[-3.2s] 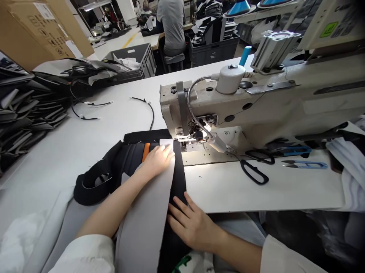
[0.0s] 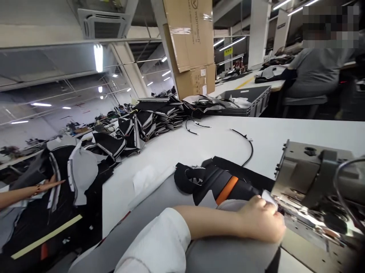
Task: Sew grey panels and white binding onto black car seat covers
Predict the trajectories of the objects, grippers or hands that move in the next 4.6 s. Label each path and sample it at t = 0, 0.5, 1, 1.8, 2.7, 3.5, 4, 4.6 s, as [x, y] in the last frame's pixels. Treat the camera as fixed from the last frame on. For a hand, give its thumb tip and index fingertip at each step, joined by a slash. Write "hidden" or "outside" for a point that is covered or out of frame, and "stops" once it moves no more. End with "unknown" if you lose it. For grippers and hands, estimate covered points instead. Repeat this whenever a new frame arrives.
grey fabric panel: [234, 250] hidden hidden [223, 263] [222, 272] outside outside outside
black seat cover with orange stripe: [211, 193] [210, 193] [209, 193] [213, 197] [214, 200] [216, 203] [215, 205] [213, 199]

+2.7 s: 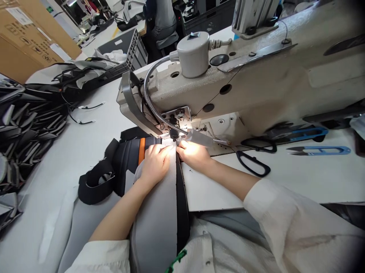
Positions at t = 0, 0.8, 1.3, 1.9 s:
grey fabric panel: [157, 212] [160, 219] [162, 222] [161, 213]
left hand: [168, 153]/[172, 146] [172, 158]/[174, 149] [175, 160]/[175, 150] [174, 151]/[175, 144]
right hand: [179, 148]/[180, 151] [183, 177]/[185, 174] [182, 178]/[185, 174] [182, 169]/[182, 164]

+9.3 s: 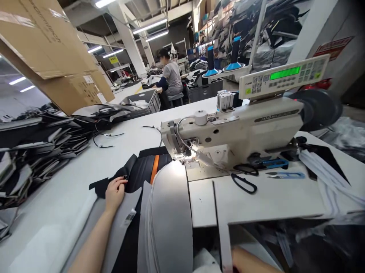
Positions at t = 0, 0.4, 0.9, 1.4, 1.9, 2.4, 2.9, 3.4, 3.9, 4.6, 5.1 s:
grey fabric panel: [170, 212] [170, 212] [174, 221] [167, 210] [162, 206] [170, 216] [177, 214] stops
black seat cover with orange stripe: [136, 188] [141, 182] [141, 182] [141, 183] [143, 179] [151, 176] stops
white binding strip with black edge: hidden [214, 216] [200, 199] [208, 199] [201, 205] [191, 211] [192, 209] [192, 212] stops
left hand: [122, 182]/[128, 181] [158, 186]/[164, 180] [180, 179]/[174, 165] [204, 253]/[206, 246] [199, 272]/[188, 272] [185, 206]/[190, 205] [180, 174]/[179, 165] stops

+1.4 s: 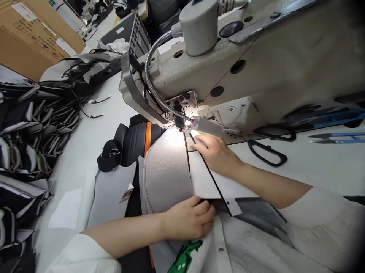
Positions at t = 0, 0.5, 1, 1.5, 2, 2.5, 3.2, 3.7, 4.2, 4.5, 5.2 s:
grey fabric panel: [168, 182] [159, 182] [162, 204] [173, 196] [174, 198] [173, 197] [175, 197] [174, 197] [175, 196] [174, 196] [169, 195]
black seat cover with orange stripe: [132, 161] [131, 158] [134, 158] [136, 157] [137, 158] [135, 157] [138, 156] [137, 156] [138, 154] [137, 155] [133, 156]
white binding strip with black edge: [214, 174] [205, 181] [193, 185] [194, 183] [193, 187] [194, 187] stops
left hand: [206, 224]/[209, 216] [198, 252]/[186, 249] [181, 191]/[189, 186] [178, 145]/[177, 134] [179, 146]/[180, 136] stops
right hand: [204, 151]/[193, 148] [199, 177]/[191, 154] [186, 176]/[183, 155] [186, 175]/[183, 155] [185, 185]/[185, 161] [188, 190]/[185, 168] [184, 189]/[183, 167] [186, 189]/[185, 169] [187, 189]/[187, 171] [190, 187]/[190, 178] [189, 183]/[188, 177]

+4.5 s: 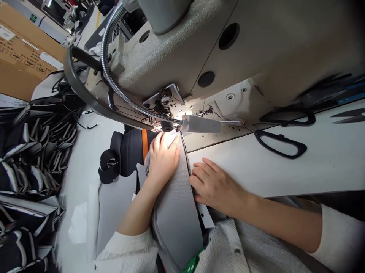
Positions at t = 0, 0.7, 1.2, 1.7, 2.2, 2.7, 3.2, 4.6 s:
grey fabric panel: [177, 206] [174, 206] [176, 206] [176, 205] [174, 204] [175, 205] [176, 207] [175, 199]
right hand: [194, 191]/[193, 182] [192, 187]/[190, 180] [191, 190]/[186, 173] [192, 189]/[187, 171] [190, 187]/[187, 170] [192, 191]/[186, 169] [193, 189]/[188, 170] [191, 181]/[186, 166]

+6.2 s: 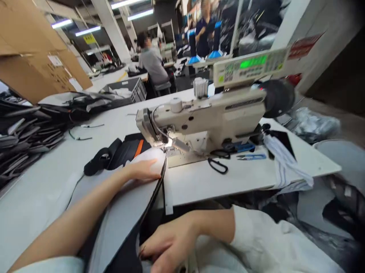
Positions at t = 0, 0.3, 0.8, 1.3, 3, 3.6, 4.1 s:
grey fabric panel: [128, 209] [142, 209] [145, 203] [141, 202] [146, 188] [143, 185] [144, 178]
black seat cover with orange stripe: [117, 163] [121, 172] [125, 166] [125, 166] [131, 170] [129, 166] [128, 172]
white binding strip with black edge: [168, 190] [168, 190] [167, 178] [168, 175] hidden hidden hidden
left hand: [162, 178]/[158, 161] [160, 185]/[161, 161] [158, 179]/[161, 161] [157, 173]/[162, 162] [161, 174]/[165, 161] [160, 163]/[165, 154] [155, 177]/[161, 164]
right hand: outside [175, 224]/[165, 231] [169, 208]/[166, 198] [160, 211]/[156, 208] [167, 189]/[166, 191] [163, 175]/[158, 172] [171, 185]/[169, 182]

